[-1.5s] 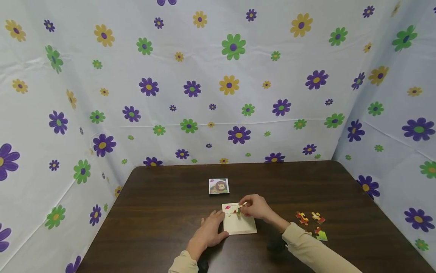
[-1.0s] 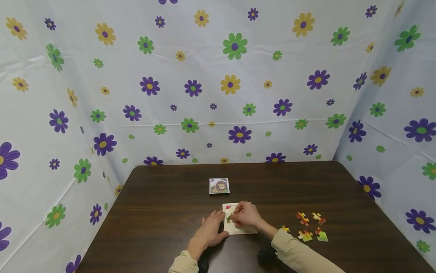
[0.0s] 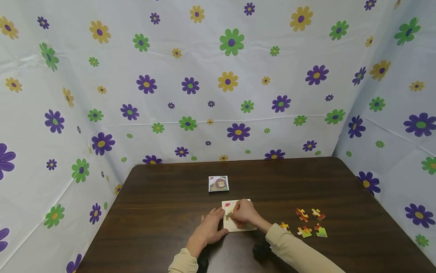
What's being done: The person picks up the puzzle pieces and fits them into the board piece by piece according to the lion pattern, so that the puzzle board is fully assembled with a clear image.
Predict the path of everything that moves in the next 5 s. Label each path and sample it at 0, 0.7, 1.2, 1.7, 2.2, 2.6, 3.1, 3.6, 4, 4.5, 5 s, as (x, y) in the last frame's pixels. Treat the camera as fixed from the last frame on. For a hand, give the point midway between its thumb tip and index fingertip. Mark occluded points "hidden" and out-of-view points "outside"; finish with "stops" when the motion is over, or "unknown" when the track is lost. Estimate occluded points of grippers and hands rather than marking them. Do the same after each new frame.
right hand: (232, 219) (230, 219) (229, 219) (231, 216) (231, 218) (230, 218) (231, 218) (242, 206) (269, 207) (288, 209) (301, 214)

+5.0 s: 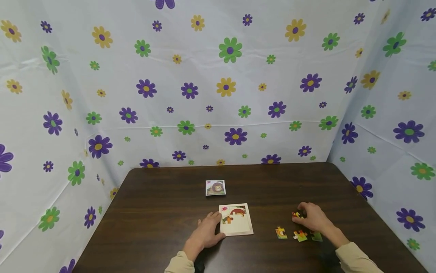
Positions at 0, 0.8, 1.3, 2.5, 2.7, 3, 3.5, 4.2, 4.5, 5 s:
red and orange puzzle piece (lion's mane): (298, 216) (294, 212) (280, 206) (238, 216) (235, 217) stops
right hand: (297, 218) (294, 215) (282, 205) (240, 215) (237, 216) (237, 217) (237, 218) (234, 221) stops

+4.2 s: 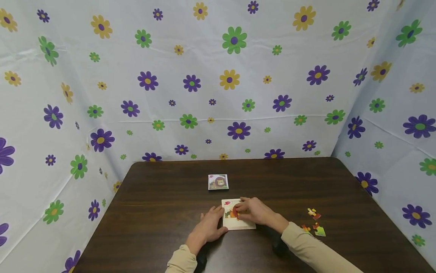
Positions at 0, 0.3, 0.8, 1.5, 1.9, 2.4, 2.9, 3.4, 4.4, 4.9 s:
right hand: (237, 216) (236, 217) (236, 218) (235, 217) (244, 213) (262, 208) (277, 210) (292, 209) (313, 216) (311, 214)

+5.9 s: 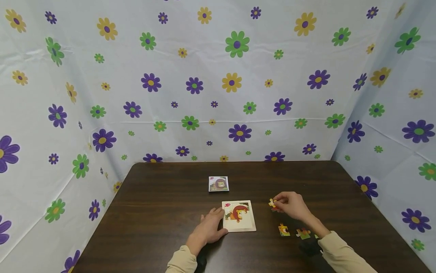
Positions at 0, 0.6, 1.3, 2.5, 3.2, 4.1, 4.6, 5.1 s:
yellow and red puzzle piece (lion's face): (274, 205) (255, 211) (246, 214) stops
right hand: (275, 204) (255, 212) (246, 215) (243, 213) (243, 214) (245, 218) (245, 218) (263, 214)

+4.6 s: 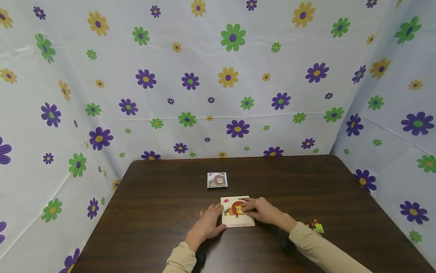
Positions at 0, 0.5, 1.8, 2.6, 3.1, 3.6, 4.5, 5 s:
orange and green corner puzzle piece: (282, 225) (282, 225) (279, 220) (262, 207) (236, 210) (230, 214) (229, 217) (229, 218)
right hand: (243, 214) (262, 209) (276, 222) (259, 209) (235, 209) (231, 214) (231, 219) (227, 219)

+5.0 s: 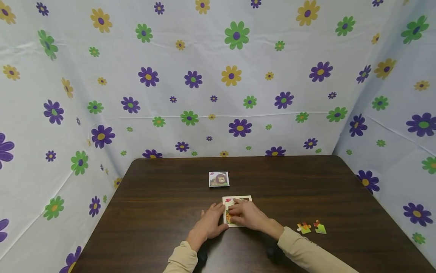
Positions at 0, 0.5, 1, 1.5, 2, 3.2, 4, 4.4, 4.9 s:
right hand: (229, 219) (228, 222) (229, 222) (230, 224) (229, 223) (264, 219) (291, 229) (299, 231) (301, 231)

